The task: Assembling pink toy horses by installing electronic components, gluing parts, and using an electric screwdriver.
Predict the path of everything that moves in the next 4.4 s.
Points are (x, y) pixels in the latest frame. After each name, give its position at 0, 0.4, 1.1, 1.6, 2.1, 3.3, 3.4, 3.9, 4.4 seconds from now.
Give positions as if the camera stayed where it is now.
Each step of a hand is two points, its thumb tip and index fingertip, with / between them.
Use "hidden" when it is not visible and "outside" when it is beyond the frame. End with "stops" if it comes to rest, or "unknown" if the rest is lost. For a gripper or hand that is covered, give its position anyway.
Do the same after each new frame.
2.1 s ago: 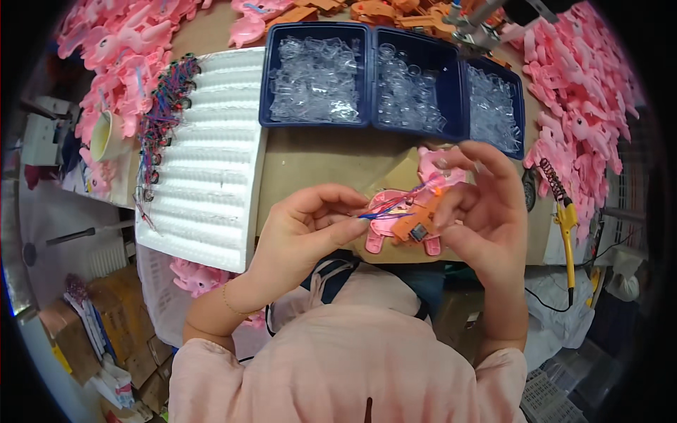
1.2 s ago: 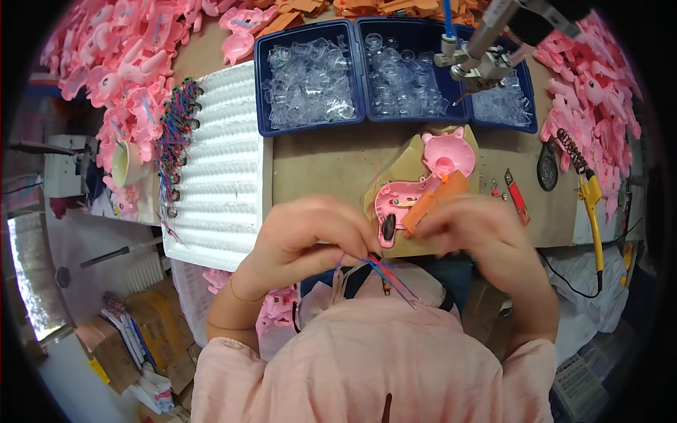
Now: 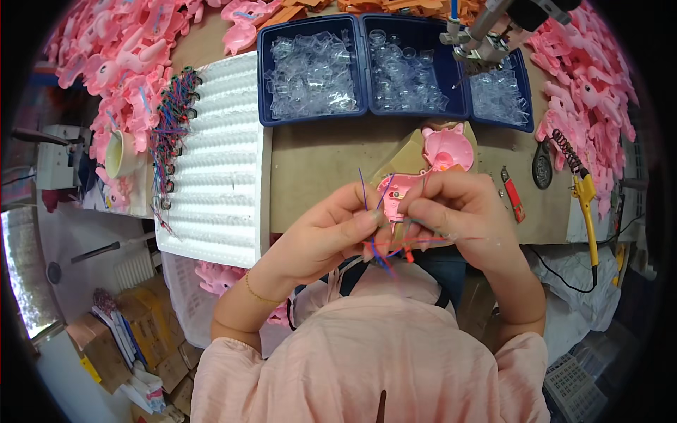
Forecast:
multicolored wire harness with small speaker and LED: (385, 245) (385, 210) (369, 214) (373, 215) (379, 260) (380, 212) (377, 212) (391, 213) (402, 211)
yellow soldering iron: (584, 192) (584, 192) (584, 192) (584, 192) (584, 192) (595, 204) (594, 241) (520, 292) (477, 299)
left hand: (369, 214)/(376, 211) (369, 206)/(368, 198) (355, 218)/(350, 205) (351, 210)/(353, 199) (376, 265)/(368, 261) (392, 242)/(397, 241) (398, 242)/(407, 239) (406, 236)/(405, 227) (408, 230)/(406, 224)
right hand: (409, 208)/(404, 212) (416, 190)/(399, 199) (444, 204)/(435, 197) (415, 194)/(397, 196) (406, 226)/(395, 218) (598, 219)/(607, 203) (598, 261)/(608, 245) (509, 335)/(546, 296) (464, 328)/(474, 289)

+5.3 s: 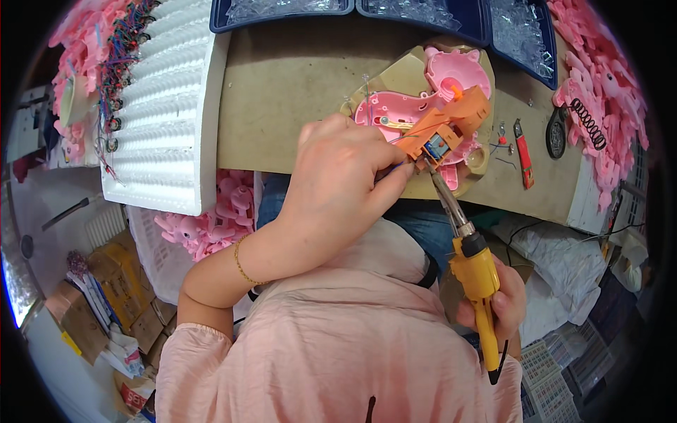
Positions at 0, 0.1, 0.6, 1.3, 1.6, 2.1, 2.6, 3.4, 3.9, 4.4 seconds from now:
yellow soldering iron: (475, 272) (473, 268) (476, 274) (499, 258) (506, 256) (486, 260) (477, 264) (529, 253) (487, 267) (474, 267)
left hand: (401, 168)/(394, 165) (402, 170)/(395, 166) (402, 170)/(392, 171) (378, 185)/(382, 170) (405, 165)/(400, 157) (403, 169)/(401, 166) (404, 166)/(402, 163) (394, 154)/(400, 135) (407, 175)/(409, 168) (405, 173)/(404, 166)
right hand: (465, 305)/(472, 256) (453, 309)/(479, 263) (479, 308)/(468, 256) (483, 314)/(516, 257) (496, 302)/(530, 259) (471, 308)/(526, 277) (470, 296)/(480, 249) (510, 308)/(563, 276) (463, 314)/(517, 275) (453, 315)/(497, 286)

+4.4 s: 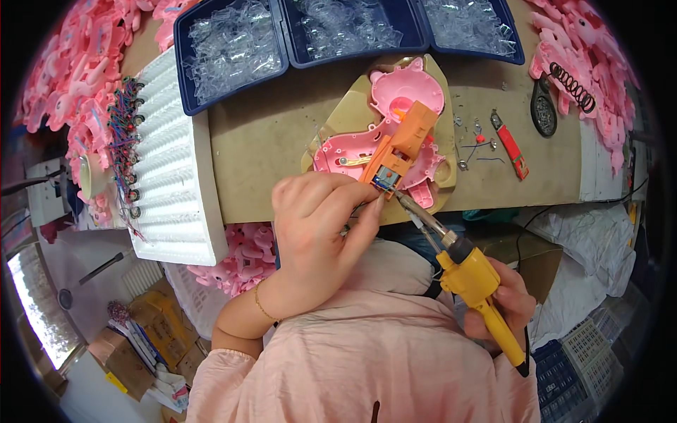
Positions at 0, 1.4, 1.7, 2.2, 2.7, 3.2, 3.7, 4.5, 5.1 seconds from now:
multicolored wire harness with small speaker and LED: (353, 217) hidden (362, 157) (383, 158) (379, 157) (354, 167) (329, 177) (358, 133) (343, 172)
orange plastic gearbox module: (400, 150) (397, 117) (372, 155) (370, 141) (370, 141) (370, 141) (370, 141) (440, 146) hidden
yellow soldering iron: (470, 275) (558, 223) (542, 207) (492, 248) (467, 262) (544, 228) (608, 142) (602, 140) (602, 140)
left hand: (371, 204)/(367, 199) (397, 164)/(397, 149) (356, 167)/(360, 154) (382, 187)/(377, 186) (380, 188)/(373, 186) (383, 189)/(375, 182) (290, 146)/(290, 135) (326, 139)/(327, 115) (343, 191)/(317, 152)
right hand: (452, 325)/(489, 293) (557, 252)/(571, 223) (542, 259)/(561, 216) (481, 306)/(523, 255) (479, 293)/(463, 245) (538, 278)/(565, 234) (599, 160)/(602, 148) (486, 145)/(492, 130) (370, 185)/(351, 160)

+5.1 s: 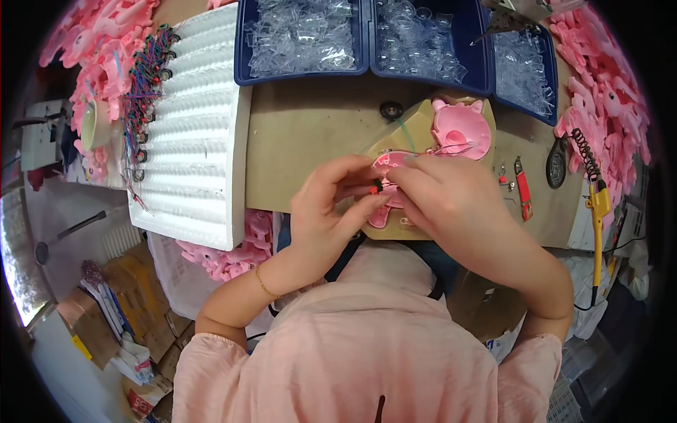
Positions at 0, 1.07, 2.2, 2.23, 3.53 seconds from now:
multicolored wire harness with small speaker and LED: (383, 184) (379, 173) (416, 157) (416, 157) (426, 174)
orange plastic gearbox module: hidden (406, 217) (418, 234) (413, 236) (411, 232)
left hand: (377, 201)/(363, 160) (350, 223)/(371, 190) (415, 159)/(412, 149) (416, 162)/(410, 153) (413, 164)/(416, 151)
right hand: (406, 202)/(397, 176) (394, 194)/(407, 189) (443, 245)/(453, 238) (434, 258)/(444, 250) (449, 197)/(451, 187)

